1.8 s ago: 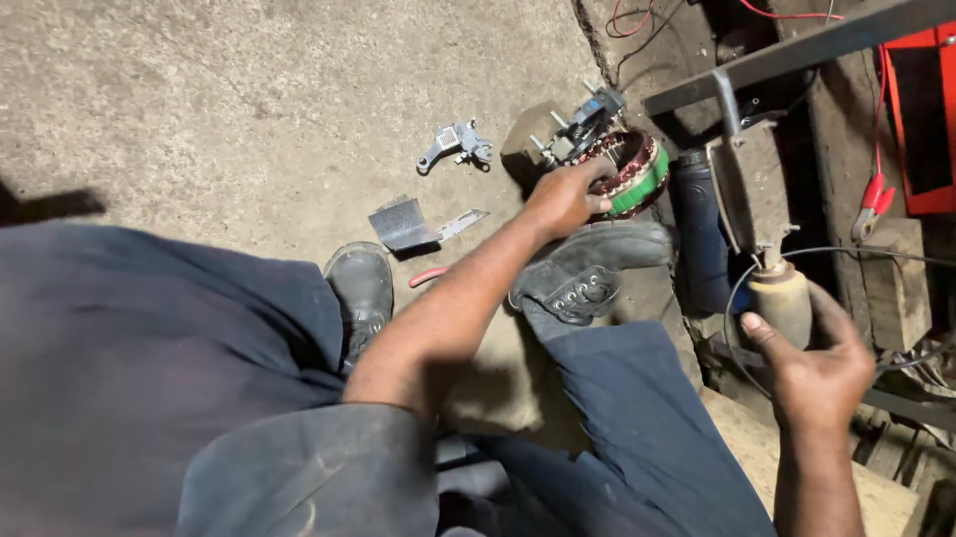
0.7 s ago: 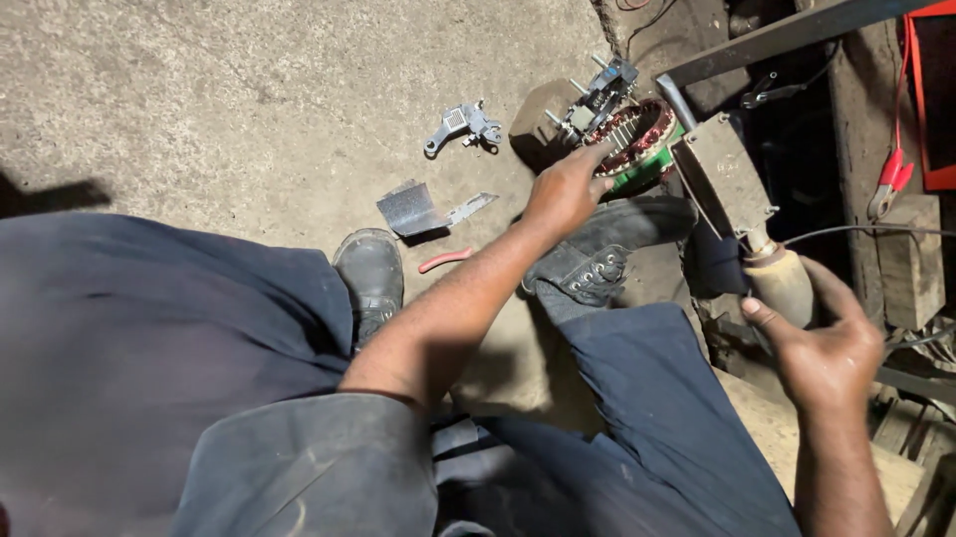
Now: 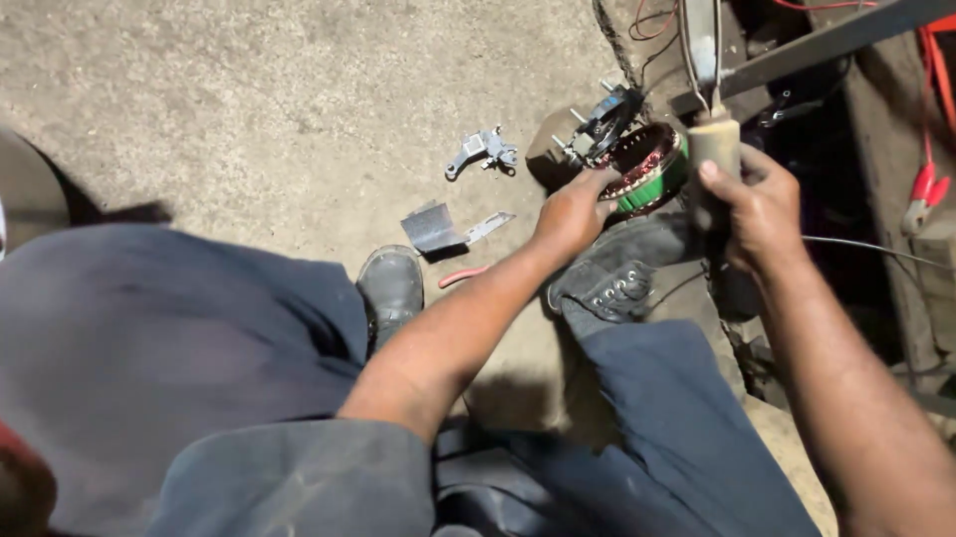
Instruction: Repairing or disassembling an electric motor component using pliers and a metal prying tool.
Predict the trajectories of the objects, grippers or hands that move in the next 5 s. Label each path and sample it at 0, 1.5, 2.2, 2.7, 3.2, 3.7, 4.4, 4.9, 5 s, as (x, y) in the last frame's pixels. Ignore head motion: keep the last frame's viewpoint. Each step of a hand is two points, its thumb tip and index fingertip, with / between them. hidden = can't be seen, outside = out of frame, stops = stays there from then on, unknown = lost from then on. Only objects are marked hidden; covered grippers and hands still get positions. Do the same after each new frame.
large soldering iron with wooden handle: (711, 112) (705, 142) (702, 156) (705, 158) (703, 160) (704, 158) (699, 155) (695, 147) (696, 145)
broken hacksaw blade: (488, 225) (580, 129) (526, 122) (488, 118) (508, 107) (498, 108) (485, 108) (499, 104) (497, 96)
left hand: (612, 204)/(613, 176) (535, 148)/(555, 126) (550, 142)/(556, 137) (541, 129)/(555, 129) (550, 131)/(557, 135) (567, 134)/(562, 135) (537, 128)/(549, 131) (554, 124)/(556, 122) (555, 126)/(553, 125)
right hand: (704, 168)/(703, 154) (693, 158)/(698, 137) (690, 155)/(698, 134) (694, 156)/(699, 136) (693, 156)/(699, 137) (692, 158)/(697, 140) (686, 158)/(695, 134) (683, 160)/(687, 139) (683, 159)/(688, 139)

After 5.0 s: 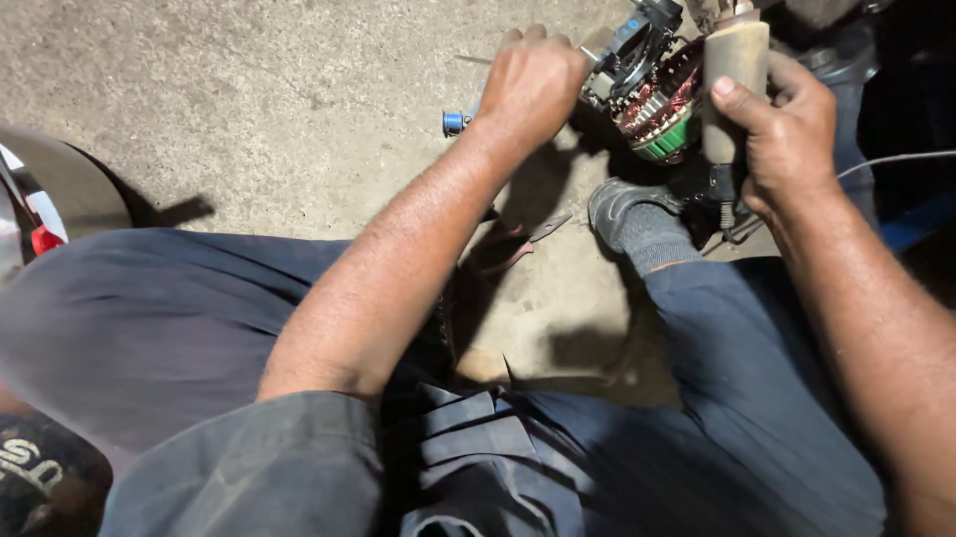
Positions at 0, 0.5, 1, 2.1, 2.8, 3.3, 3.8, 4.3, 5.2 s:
large soldering iron with wooden handle: (735, 63) (735, 65) (740, 64) (736, 58) (741, 49) (741, 49) (741, 47) (743, 47) (735, 40)
broken hacksaw blade: (475, 60) (489, 49) (499, 60) (573, 90) (502, 58) (487, 28) (498, 31) (473, 41) (490, 188)
left hand: (563, 75)/(562, 75) (567, 78)/(564, 81) (575, 91)/(576, 92) (563, 86)/(566, 71) (573, 105)/(575, 105) (560, 67)/(570, 61) (573, 72)/(566, 81) (566, 72)/(569, 60) (566, 165)/(560, 154)
right hand: (716, 85)/(727, 56) (716, 88)/(728, 56) (719, 83)/(729, 52) (718, 83)/(725, 54) (723, 71)/(730, 46) (725, 72)/(729, 49) (723, 70)/(729, 47) (725, 72)/(732, 43) (721, 64)/(723, 42)

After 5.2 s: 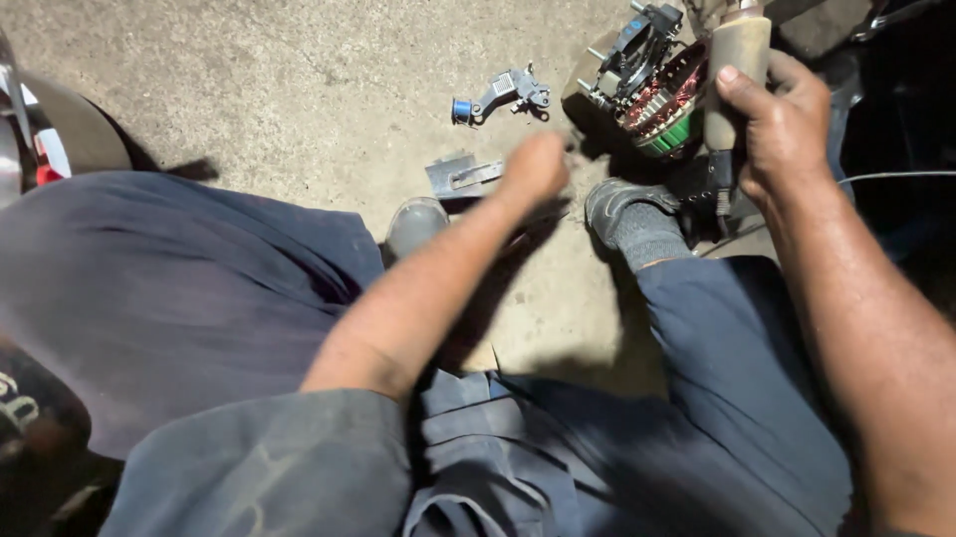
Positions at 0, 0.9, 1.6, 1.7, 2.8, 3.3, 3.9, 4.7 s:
large soldering iron with wooden handle: (738, 54) (707, 31) (791, 199) (775, 213) (803, 185) (822, 185) (766, 183) (771, 171)
green and copper stator with rectifier: (653, 87) (600, 80) (607, 93) (604, 94) (657, 86) stops
folded gray sandpaper: (453, 179) (453, 179) (453, 179) (453, 179) (441, 206) (443, 203) (459, 191) (480, 173)
left hand: (564, 165)/(559, 154) (649, 111)/(661, 129) (626, 135)/(636, 151) (624, 134)/(632, 150) (487, 187)/(480, 174) (495, 195)/(480, 168) (479, 206)/(460, 162) (480, 178)/(473, 170)
right hand: (724, 75)/(726, 55) (693, 85)/(693, 73) (793, 290)/(813, 266) (779, 313)/(800, 288) (795, 263)/(870, 215) (816, 255)/(888, 216) (745, 277)/(788, 238) (757, 270)/(795, 228)

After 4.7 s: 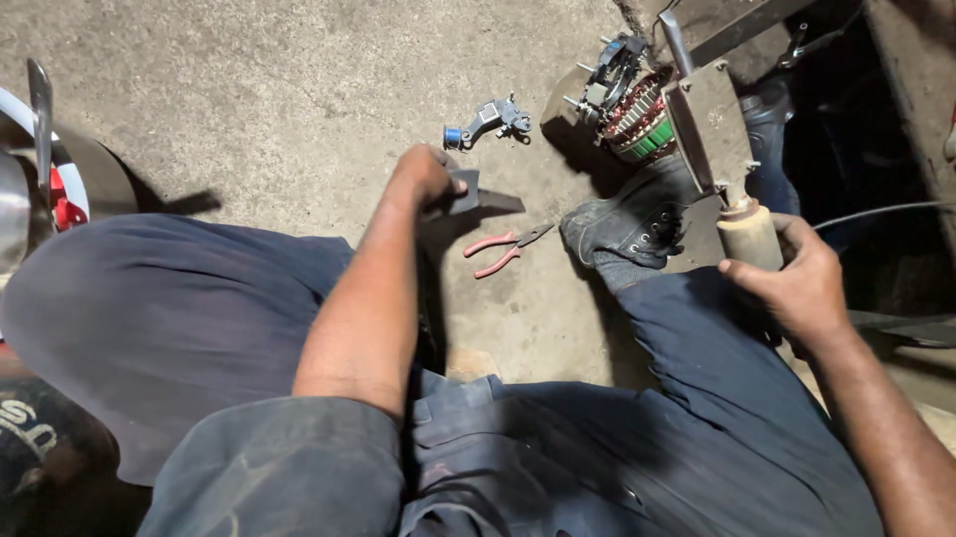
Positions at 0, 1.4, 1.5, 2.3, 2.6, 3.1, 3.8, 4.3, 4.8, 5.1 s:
large soldering iron with wooden handle: (726, 176) (688, 194) (688, 194) (689, 184) (679, 191) (803, 161) (777, 155) (769, 169) (761, 175) (771, 172)
folded gray sandpaper: (462, 189) (526, 54) (619, 54) (614, 32) (597, 62) (489, 245) stops
left hand: (461, 194)/(454, 187) (520, 54)/(514, 40) (612, 50)/(594, 24) (592, 11)/(576, 11) (583, 41)/(567, 29) (508, 224)/(468, 217) (496, 130)/(501, 127) (704, 358)/(742, 336) (731, 455)/(772, 398) (757, 445)/(811, 374)
right hand: (722, 265)/(751, 225) (689, 268)/(719, 236) (688, 267)/(716, 234) (688, 266)/(707, 228) (681, 267)/(702, 229) (741, 267)/(774, 226) (728, 261)/(746, 232) (733, 273)/(752, 240) (731, 282)/(758, 248) (731, 281)/(760, 248)

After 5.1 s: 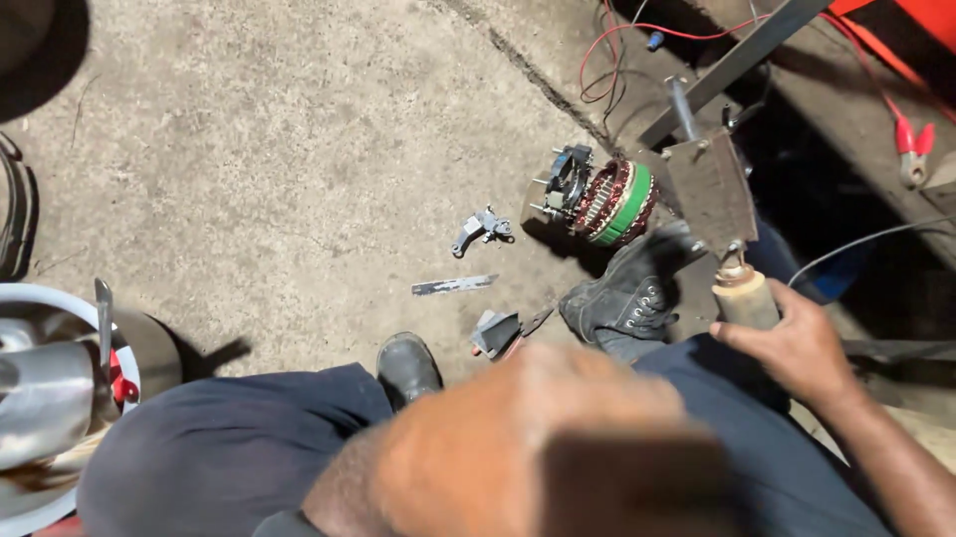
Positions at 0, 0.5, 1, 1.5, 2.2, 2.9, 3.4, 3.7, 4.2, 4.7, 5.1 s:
large soldering iron with wooden handle: (724, 224) (715, 230) (702, 233) (698, 246) (654, 267) (636, 266) (634, 263) (630, 263) (621, 259) (618, 257) (622, 264)
left hand: outside/(694, 467) outside/(728, 454) outside (589, 439)/(598, 400) (533, 219)/(533, 219) stops
right hand: (717, 329)/(738, 292) (713, 330)/(734, 292) (714, 332)/(728, 305) (737, 334)/(744, 304) (702, 342)/(731, 287) (678, 336)/(710, 282) (675, 334)/(713, 280) (673, 332)/(710, 278) (660, 328)/(695, 273) (661, 328)/(689, 269) (667, 338)/(685, 272)

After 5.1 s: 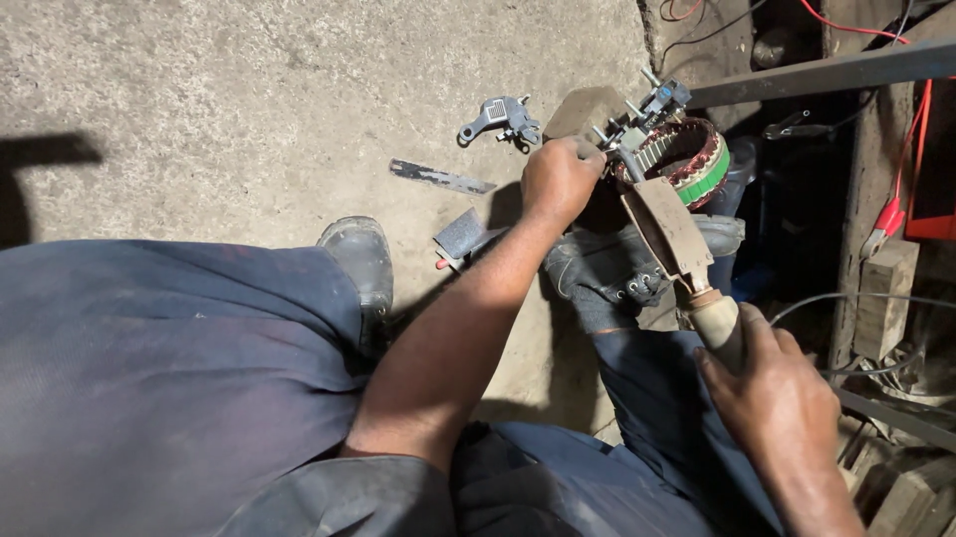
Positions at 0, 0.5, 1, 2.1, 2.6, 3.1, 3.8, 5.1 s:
right hand: (697, 360)/(749, 306) (701, 358)/(751, 303) (704, 358)/(757, 299) (704, 356)/(752, 300) (701, 357)/(749, 300) (702, 356)/(755, 302) (691, 353)/(741, 305) (676, 352)/(729, 314)

